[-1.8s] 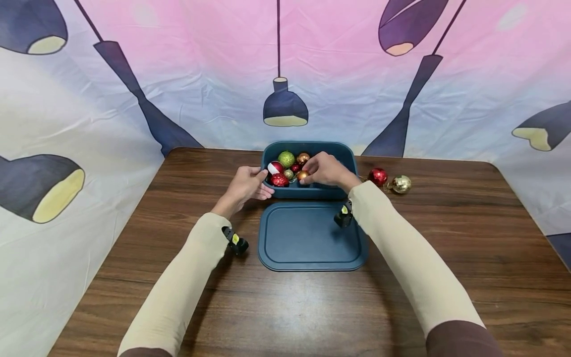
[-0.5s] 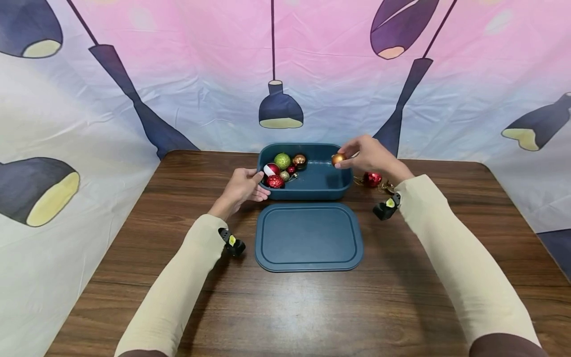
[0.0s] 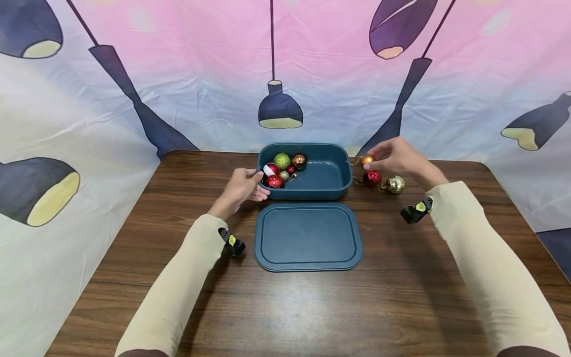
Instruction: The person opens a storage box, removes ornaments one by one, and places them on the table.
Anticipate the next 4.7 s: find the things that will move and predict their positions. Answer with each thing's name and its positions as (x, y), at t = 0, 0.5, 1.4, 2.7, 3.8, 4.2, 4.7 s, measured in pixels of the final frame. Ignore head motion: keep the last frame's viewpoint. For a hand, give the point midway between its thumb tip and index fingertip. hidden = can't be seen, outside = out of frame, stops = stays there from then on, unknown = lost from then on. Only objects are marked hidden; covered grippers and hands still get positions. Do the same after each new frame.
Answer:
matte orange ball ornament: (368, 162) (397, 170) (414, 190) (410, 195) stops
right hand: (359, 161) (389, 169) (407, 190) (407, 191) (360, 171) (323, 174) (294, 179)

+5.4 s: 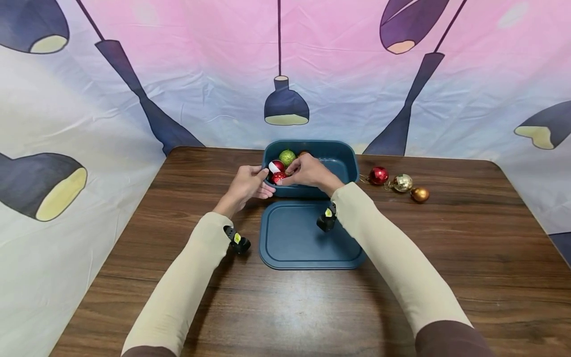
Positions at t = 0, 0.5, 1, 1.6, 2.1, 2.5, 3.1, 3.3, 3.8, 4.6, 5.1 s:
large red patterned ornament: (279, 178) (279, 179) (284, 176) (297, 171) (316, 163) (341, 160) (379, 172) (381, 179) (379, 195) (379, 192) (377, 186)
right hand: (275, 179) (273, 179) (278, 177) (292, 168) (313, 159) (338, 156) (375, 169) (378, 178) (376, 193) (378, 191) (380, 179)

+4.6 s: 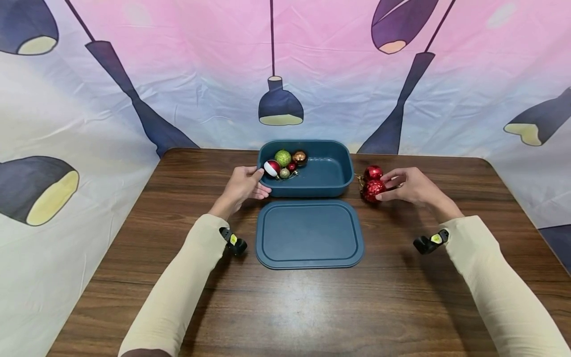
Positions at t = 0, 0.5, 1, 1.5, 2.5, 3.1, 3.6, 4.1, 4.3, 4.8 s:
small gold glitter ornament: (285, 174) (285, 174) (285, 174) (285, 174) (285, 174) (283, 174) (286, 174) (293, 172) (297, 169) (312, 168)
right hand: (372, 190) (374, 177) (350, 164) (313, 166) (277, 173) (274, 174) (277, 173) (285, 171) (288, 170) (305, 168)

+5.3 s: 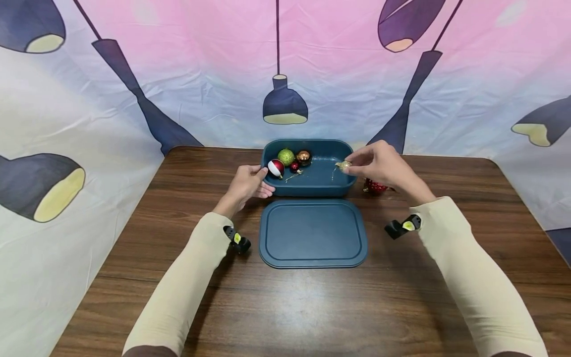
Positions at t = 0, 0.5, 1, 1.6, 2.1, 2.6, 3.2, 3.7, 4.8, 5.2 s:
small gold glitter ornament: (344, 168) (374, 180) (392, 193) (391, 201) stops
right hand: (339, 167) (370, 180) (387, 194) (387, 202) (387, 203) (389, 200) (375, 193) (332, 185) (270, 168) (267, 166)

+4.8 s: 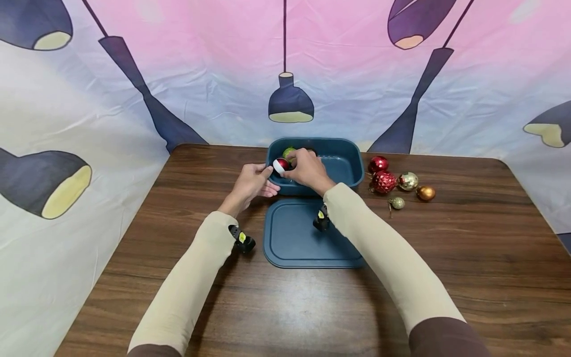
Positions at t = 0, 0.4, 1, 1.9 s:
red ornament with white stripe: (281, 167) (281, 167) (282, 168) (304, 161)
right hand: (275, 167) (272, 165) (273, 166) (297, 160)

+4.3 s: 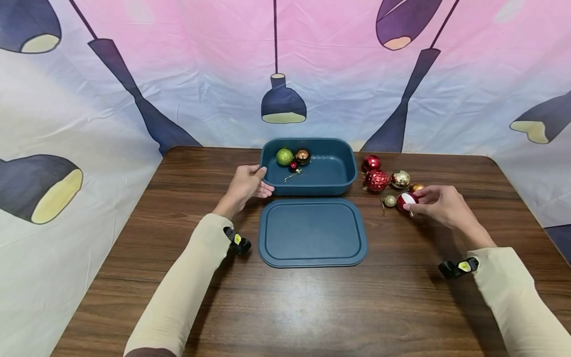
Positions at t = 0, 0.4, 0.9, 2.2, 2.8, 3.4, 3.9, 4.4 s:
right hand: (403, 202) (405, 201) (402, 183) (295, 170) (285, 166) (283, 166) (282, 166) (294, 161)

